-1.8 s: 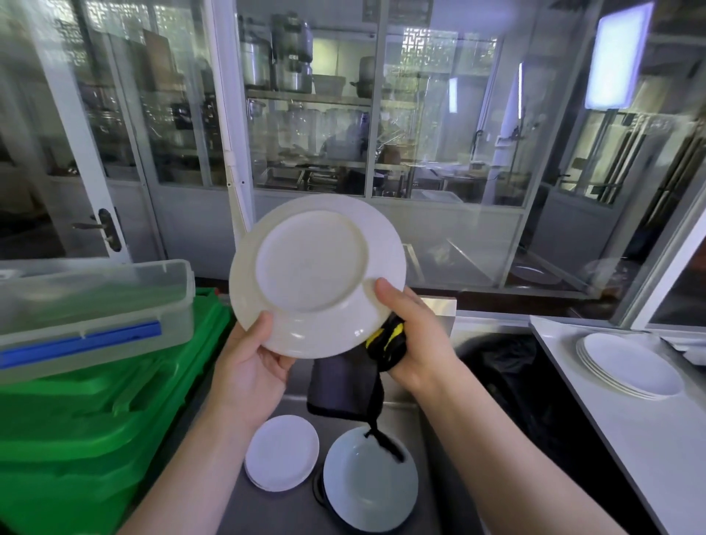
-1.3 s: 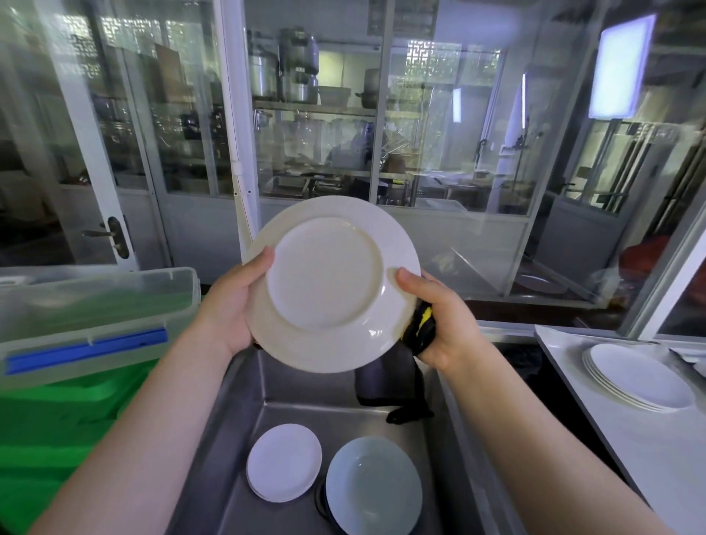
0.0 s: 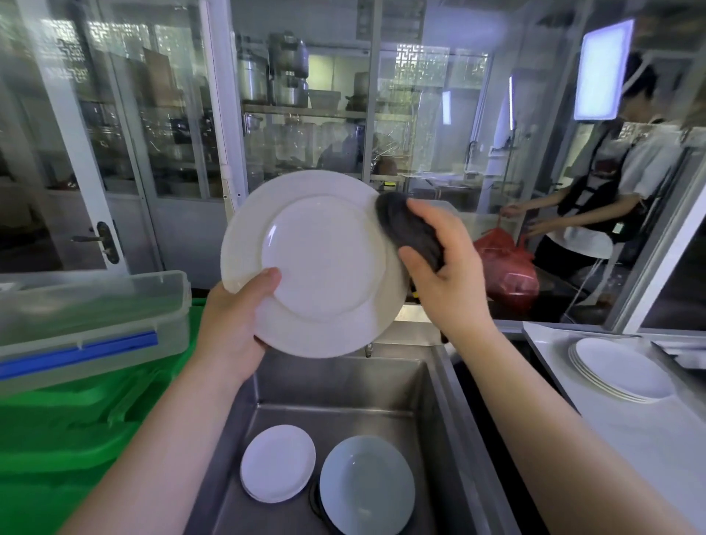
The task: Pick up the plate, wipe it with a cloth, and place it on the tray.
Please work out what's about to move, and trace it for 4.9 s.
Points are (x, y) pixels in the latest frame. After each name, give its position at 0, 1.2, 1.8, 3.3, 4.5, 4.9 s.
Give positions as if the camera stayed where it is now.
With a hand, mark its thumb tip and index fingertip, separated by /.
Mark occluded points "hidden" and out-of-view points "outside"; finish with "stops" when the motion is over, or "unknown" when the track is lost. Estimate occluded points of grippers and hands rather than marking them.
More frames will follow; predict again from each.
white round plate: (317, 264) (389, 293) (439, 325) (333, 333) (348, 445) (356, 468)
dark gray cloth: (409, 232) (430, 340) (465, 405) (342, 373) outside outside
left hand: (275, 276)/(278, 255) (393, 340)/(372, 370) (438, 373)/(447, 347) (313, 400)/(325, 344) (314, 471)/(322, 433) (319, 485)/(331, 450)
right hand: (409, 250)/(415, 201) (442, 313)/(448, 278) (485, 350)/(470, 322) (344, 396)/(323, 357) outside outside/(446, 525)

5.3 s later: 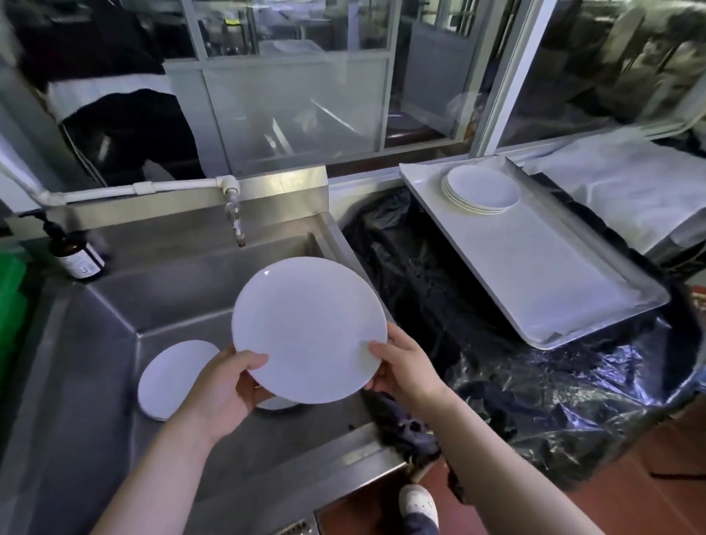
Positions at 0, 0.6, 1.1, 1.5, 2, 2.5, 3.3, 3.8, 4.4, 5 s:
white round plate: (310, 330) (476, 225) (494, 190) (486, 187) stops
left hand: (265, 353)/(275, 330) (393, 232)/(399, 228) (425, 217)/(427, 205) (418, 236)/(421, 220) (416, 249)/(419, 232) (409, 264)/(411, 246) (258, 402)/(261, 363) (120, 519)/(124, 483) (72, 500)/(72, 480) (82, 504)/(77, 479)
right hand: (366, 346)/(357, 329) (517, 239)/(508, 236) (518, 203)/(515, 200) (507, 198)/(507, 195) (506, 201)/(509, 203) (482, 215)/(473, 222) (340, 342)/(323, 331) (250, 414)/(253, 415) (208, 399)/(212, 406) (207, 397)/(221, 398)

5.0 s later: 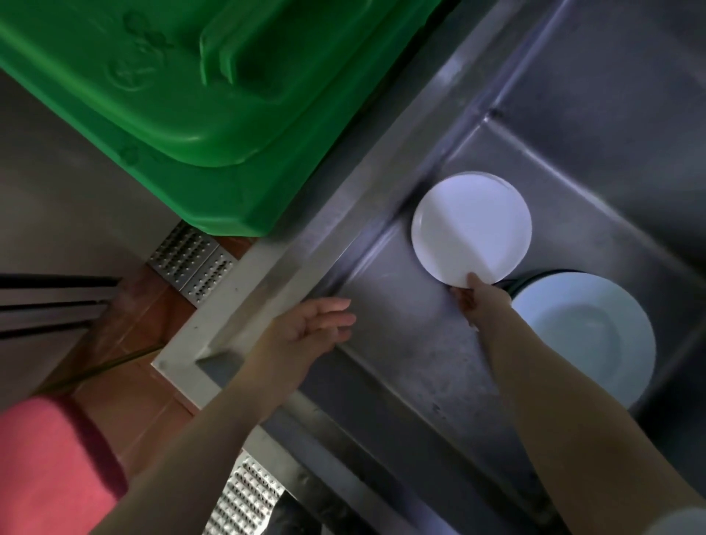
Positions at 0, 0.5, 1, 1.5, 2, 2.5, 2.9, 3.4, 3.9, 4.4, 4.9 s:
white round plate: (471, 229) (472, 232) (478, 246) (518, 284) outside hidden hidden outside outside outside outside
left hand: (333, 331)/(348, 307) (334, 329)/(350, 305) (338, 331)/(350, 308) (373, 275)/(391, 287) (415, 296)/(501, 371) unknown
right hand: (465, 273)/(468, 282) (466, 273)/(471, 281) (494, 295)/(491, 289) (608, 379)/(603, 369) unknown

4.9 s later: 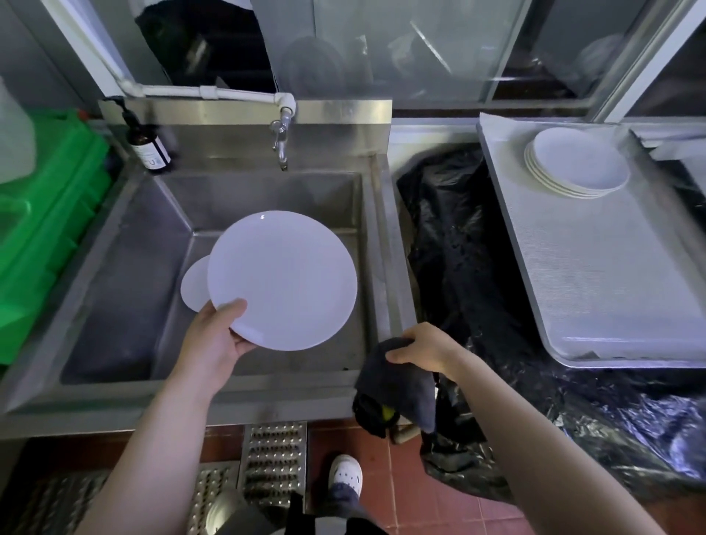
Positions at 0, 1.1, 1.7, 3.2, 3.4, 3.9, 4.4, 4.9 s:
white round plate: (282, 280) (139, 218) (81, 175) outside outside outside outside outside
dark gray cloth: (395, 388) (159, 234) (99, 184) outside outside hidden hidden hidden
left hand: (245, 300)/(242, 278) (132, 273)/(122, 238) (70, 239)/(76, 196) outside outside outside outside outside
right hand: (387, 357)/(399, 360) (197, 223)/(162, 182) (139, 230)/(115, 175) outside outside outside outside outside

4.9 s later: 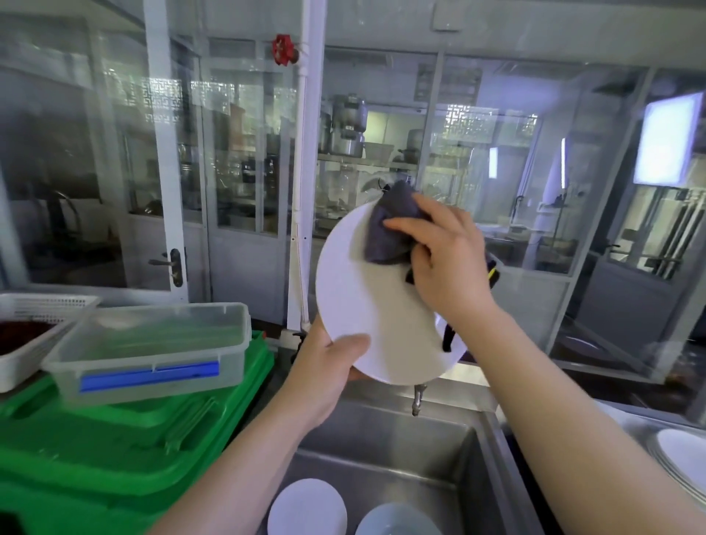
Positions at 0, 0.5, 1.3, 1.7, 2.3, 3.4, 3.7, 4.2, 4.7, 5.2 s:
white round plate: (392, 291) (358, 260) (384, 280) (374, 305) (381, 277) (417, 313) (427, 305) (394, 277) (372, 263) (402, 286)
dark gray cloth: (397, 229) (375, 323) (447, 378) (467, 341) (374, 332) (473, 366) (485, 365) (484, 280) (413, 311) (463, 262)
left hand: (366, 343)/(375, 308) (344, 321)/(343, 282) (360, 361)/(363, 309) (302, 268)/(315, 276) (316, 279)/(331, 304) (359, 317)/(400, 300) (333, 294)/(367, 302) (358, 305)/(359, 279) (365, 297)/(359, 275) (379, 331)/(392, 318)
right hand: (423, 245)/(389, 223) (407, 334)/(370, 320) (432, 299)/(437, 284) (453, 277)/(454, 276) (385, 362)/(360, 322) (475, 303)/(459, 307) (489, 300)/(479, 310) (479, 297)/(477, 271) (415, 340)/(407, 302) (458, 224)/(450, 215)

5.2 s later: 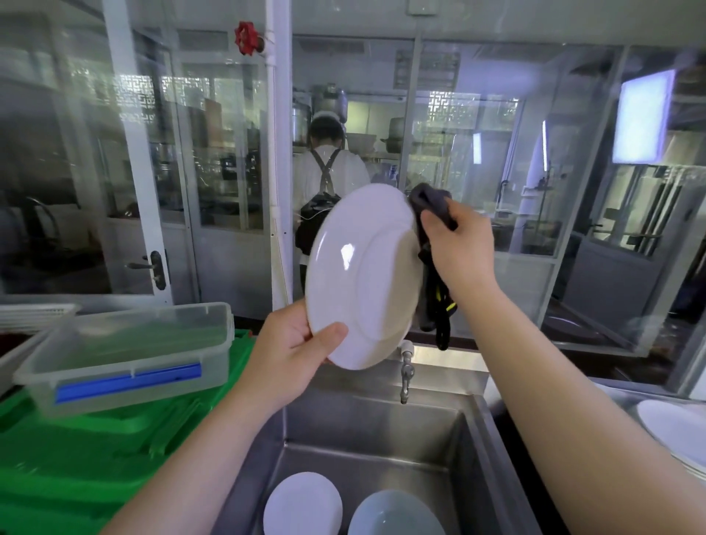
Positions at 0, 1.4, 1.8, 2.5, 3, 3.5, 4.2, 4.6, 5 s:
white round plate: (365, 276) (325, 307) (333, 310) (349, 298) (346, 324) (313, 270) (318, 287) (357, 320) (394, 367)
dark gray cloth: (432, 248) (358, 258) (346, 283) (423, 393) (452, 386) (386, 288) (369, 314) (415, 337) (411, 382)
left hand: (344, 323)/(356, 309) (297, 340)/(305, 319) (305, 347)/(314, 326) (306, 342)/(312, 313) (283, 303)/(295, 289) (287, 287)/(287, 268) (303, 304)/(300, 285) (346, 350)/(348, 338) (380, 390)/(386, 367)
right hand: (426, 211)/(417, 201) (370, 286)/(350, 254) (356, 306)/(339, 274) (422, 290)/(399, 289) (419, 291)/(401, 299) (372, 309)/(378, 268) (374, 340)/(362, 301) (409, 349)/(401, 317) (415, 402)/(399, 365)

